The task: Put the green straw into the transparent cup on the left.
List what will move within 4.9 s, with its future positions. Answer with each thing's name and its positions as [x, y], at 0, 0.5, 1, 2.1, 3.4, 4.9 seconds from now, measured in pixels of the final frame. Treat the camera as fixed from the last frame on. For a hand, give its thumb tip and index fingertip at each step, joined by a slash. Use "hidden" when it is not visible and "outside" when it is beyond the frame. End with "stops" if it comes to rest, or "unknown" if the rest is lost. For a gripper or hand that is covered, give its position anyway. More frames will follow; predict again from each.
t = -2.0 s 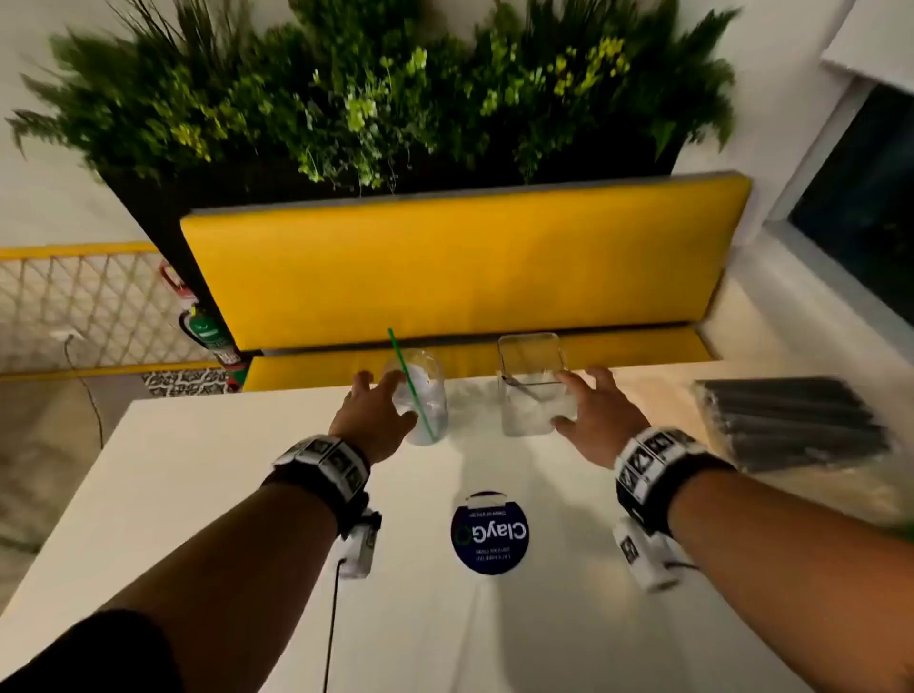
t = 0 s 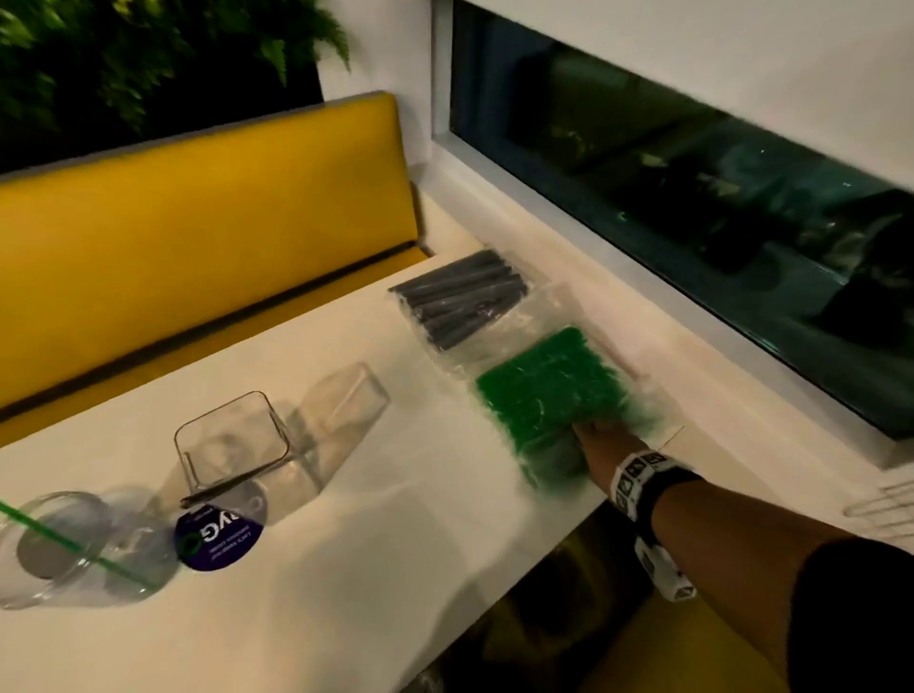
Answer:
plastic bag for green straws: hidden hidden hidden [220, 679] [264, 684] [240, 681]

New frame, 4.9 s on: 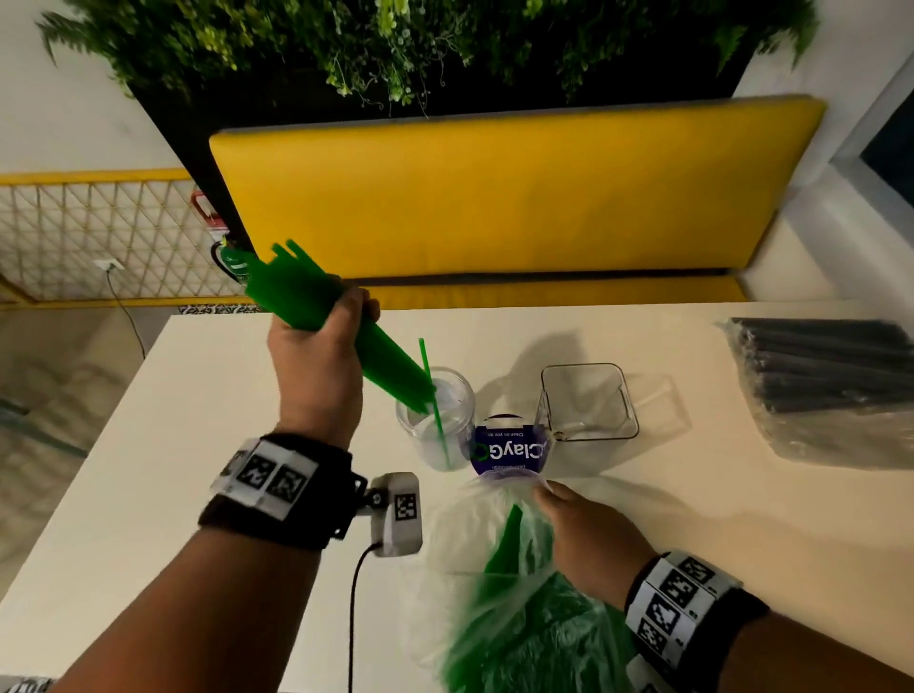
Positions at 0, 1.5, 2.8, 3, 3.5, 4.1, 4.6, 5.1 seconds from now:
plastic bag for green straws: [514, 593] [560, 605] [510, 574] [512, 573] [509, 578] [533, 589] [505, 572] [471, 568]
bunch of green straws: [343, 329] [430, 390] hidden hidden hidden hidden hidden hidden
bunch of green straws: hidden hidden hidden hidden hidden hidden [513, 521] [359, 402]
left hand: [360, 293]/[353, 294] [518, 529]/[521, 521] [431, 366]/[417, 351] [434, 363]/[364, 307] [459, 351]/[461, 334] [540, 536]/[514, 491] [522, 532]/[516, 551] [366, 358]/[364, 357]
right hand: [566, 528]/[532, 477] [532, 509]/[514, 514] [569, 516]/[527, 460] [569, 519]/[527, 461] [565, 522]/[525, 463] [559, 525]/[525, 466] [568, 504]/[556, 502] [554, 525]/[487, 463]

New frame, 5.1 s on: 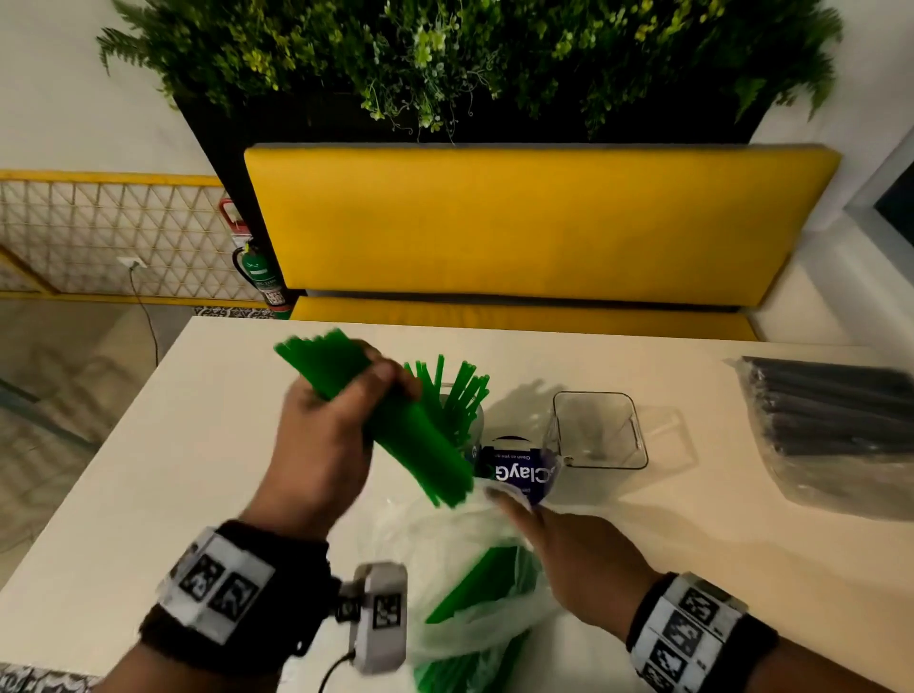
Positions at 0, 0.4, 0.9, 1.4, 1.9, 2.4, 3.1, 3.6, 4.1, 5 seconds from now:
plastic bag for green straws: [474, 589] [468, 575] [456, 546] [449, 531] [439, 532] [438, 537] [450, 565] [474, 583] [489, 561] [488, 592]
bunch of green straws: [383, 414] [382, 368] [371, 342] [413, 365] hidden hidden hidden hidden hidden hidden
left hand: [392, 372]/[391, 372] [362, 319]/[358, 319] [353, 296]/[347, 293] [445, 377]/[424, 345] [451, 369]/[447, 354] [486, 384]/[469, 367] [467, 410]/[454, 418] [499, 557]/[477, 535] [498, 577]/[496, 573] [497, 585]/[496, 570]
right hand: [559, 551]/[497, 484] [522, 496]/[466, 434] [499, 461]/[458, 404] [509, 466]/[465, 404] [499, 470]/[460, 413] [485, 481]/[451, 430] [497, 527]/[477, 512] [508, 527]/[477, 484] [577, 545]/[536, 483] [565, 532]/[565, 555]

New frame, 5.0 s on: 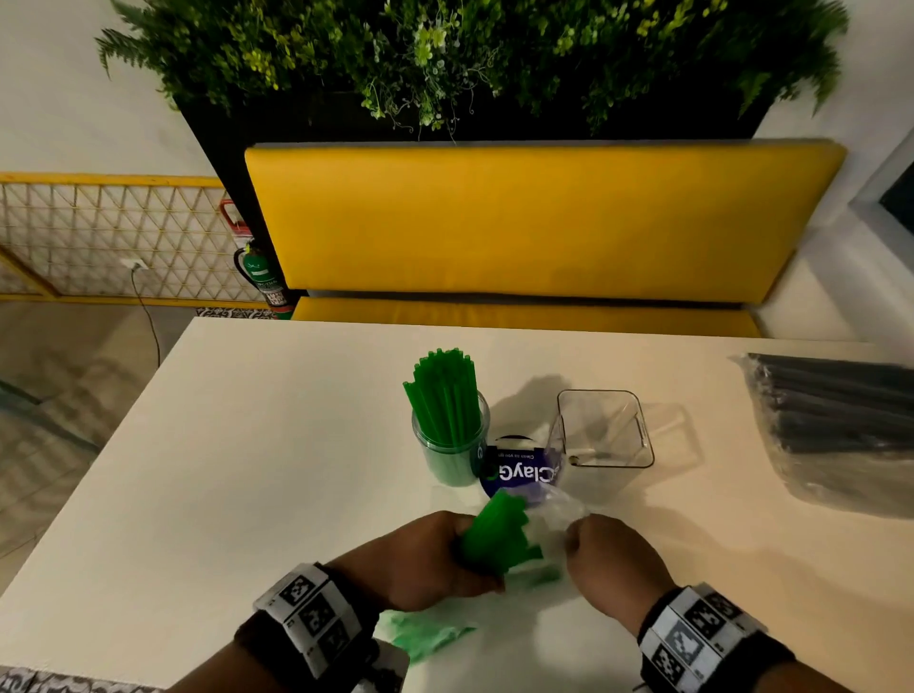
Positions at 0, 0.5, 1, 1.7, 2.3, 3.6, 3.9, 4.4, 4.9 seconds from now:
plastic bag for green straws: [493, 593] [459, 570] [458, 553] [445, 546] [442, 551] [446, 563] [474, 584] [497, 555] [498, 552]
bunch of green straws: [496, 537] [360, 342] [403, 351] hidden hidden hidden hidden hidden hidden
bunch of green straws: hidden hidden hidden hidden hidden hidden hidden [508, 565] [521, 548]
left hand: [503, 587]/[501, 571] [379, 316]/[374, 308] [432, 352]/[426, 338] [474, 391]/[482, 352] [483, 421]/[491, 370] [476, 395]/[463, 373] [493, 546]/[494, 566] [507, 556]/[499, 579] [508, 561]/[505, 565]
right hand: [571, 532]/[571, 555] [536, 510]/[483, 440] [521, 480]/[467, 419] [503, 476]/[466, 420] [502, 472]/[466, 420] [521, 505]/[485, 449] [526, 526]/[508, 540] [539, 509]/[523, 481] [548, 567]/[540, 565]

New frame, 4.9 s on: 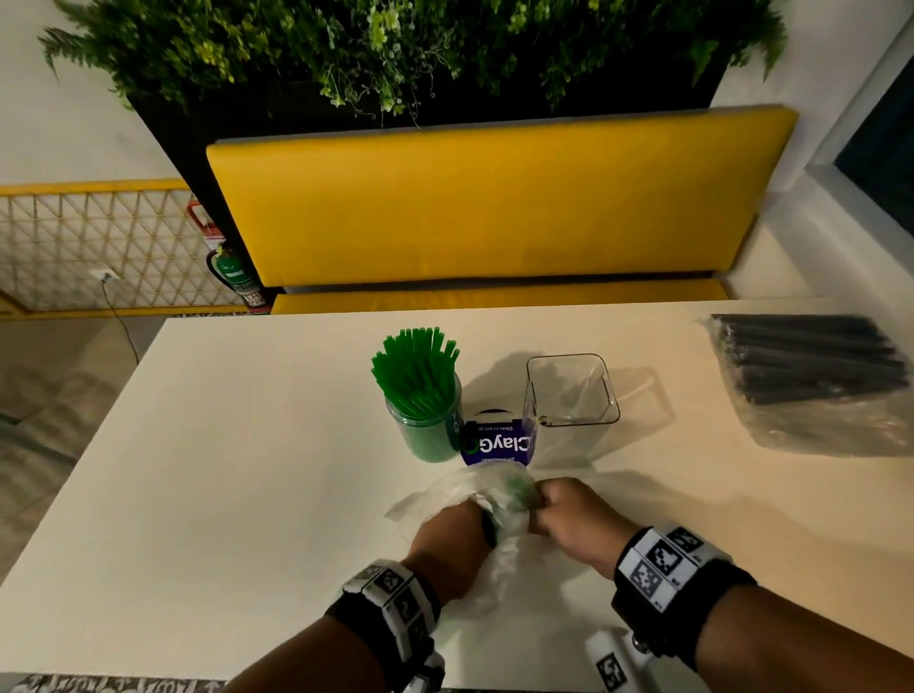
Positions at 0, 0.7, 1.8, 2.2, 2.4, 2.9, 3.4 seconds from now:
plastic bag for green straws: [478, 517] [496, 551] [500, 531] [477, 549] stops
bunch of green straws: [500, 512] [489, 517] [364, 394] [356, 342] [358, 322] [386, 345] hidden
left hand: [488, 524]/[486, 529] [474, 547]/[474, 540] [378, 358]/[378, 349] [367, 310]/[363, 301] [374, 303]/[370, 296] [414, 351]/[413, 325] [452, 357]/[449, 305]
right hand: [525, 526]/[518, 525] [519, 488]/[506, 472] [554, 522]/[549, 507] [450, 451]/[448, 413] [437, 418]/[445, 411] stops

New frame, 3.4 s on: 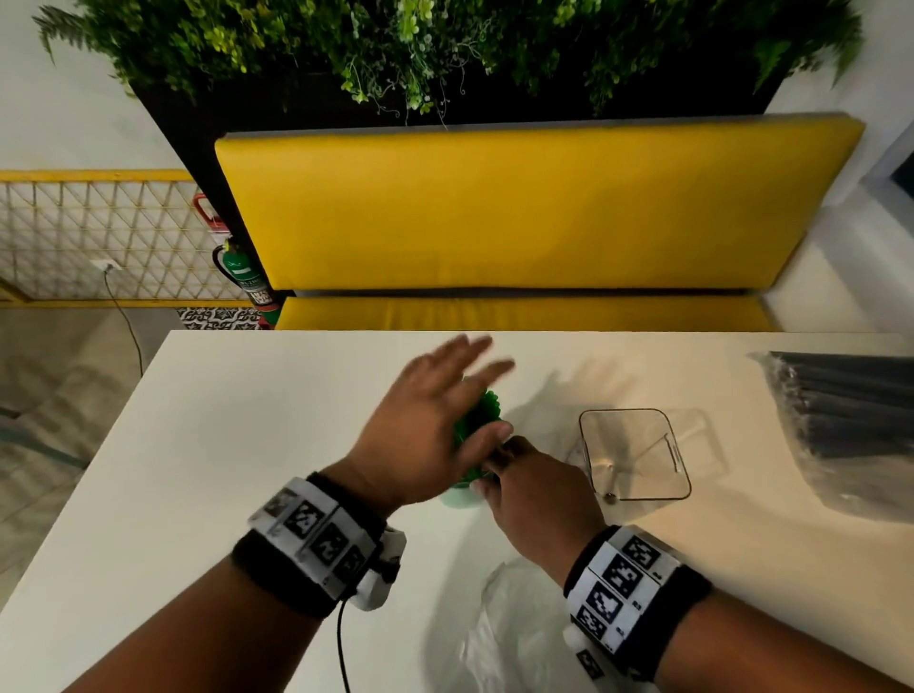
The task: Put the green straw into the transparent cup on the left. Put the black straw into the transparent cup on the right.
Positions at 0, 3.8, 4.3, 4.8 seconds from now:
plastic bag of black straws: [848, 420] hidden [504, 556] [514, 543]

